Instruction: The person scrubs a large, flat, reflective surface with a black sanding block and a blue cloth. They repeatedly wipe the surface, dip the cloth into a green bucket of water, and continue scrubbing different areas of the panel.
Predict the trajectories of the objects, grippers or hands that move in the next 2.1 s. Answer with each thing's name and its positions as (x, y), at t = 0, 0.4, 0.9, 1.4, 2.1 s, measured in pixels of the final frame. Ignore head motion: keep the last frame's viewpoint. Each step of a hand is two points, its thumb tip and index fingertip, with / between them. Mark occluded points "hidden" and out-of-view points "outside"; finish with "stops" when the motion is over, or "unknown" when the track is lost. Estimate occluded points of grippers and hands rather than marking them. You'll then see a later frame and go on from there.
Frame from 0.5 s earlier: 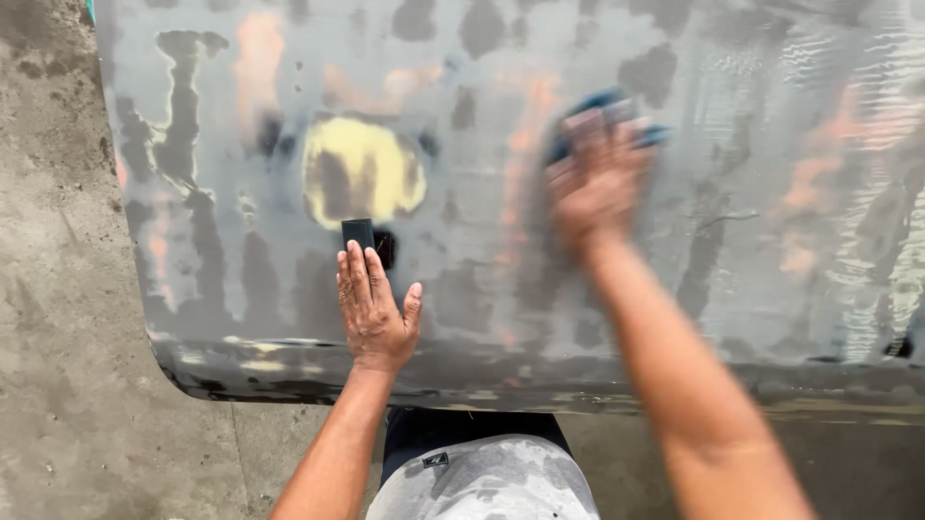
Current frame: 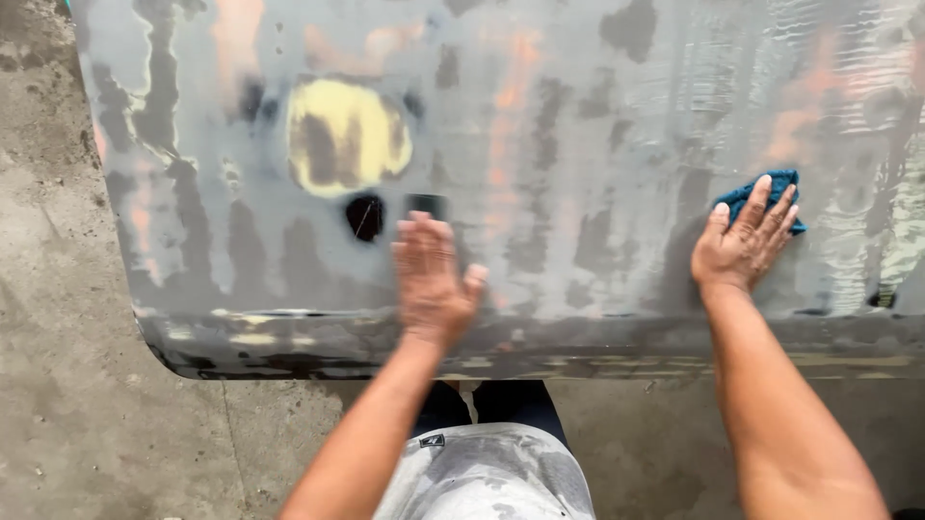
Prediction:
black sanding block: (423, 212) (376, 259) (527, 267) (583, 280) (430, 236)
blue cloth: (762, 204) (738, 184) (693, 180) stops
left hand: (477, 266)/(433, 218) (437, 303)/(387, 264) (562, 324)/(533, 278) (606, 342)/(583, 289) (496, 257)/(442, 234)
right hand: (715, 207)/(766, 178) (698, 191)/(743, 160) (657, 202)/(679, 160) stops

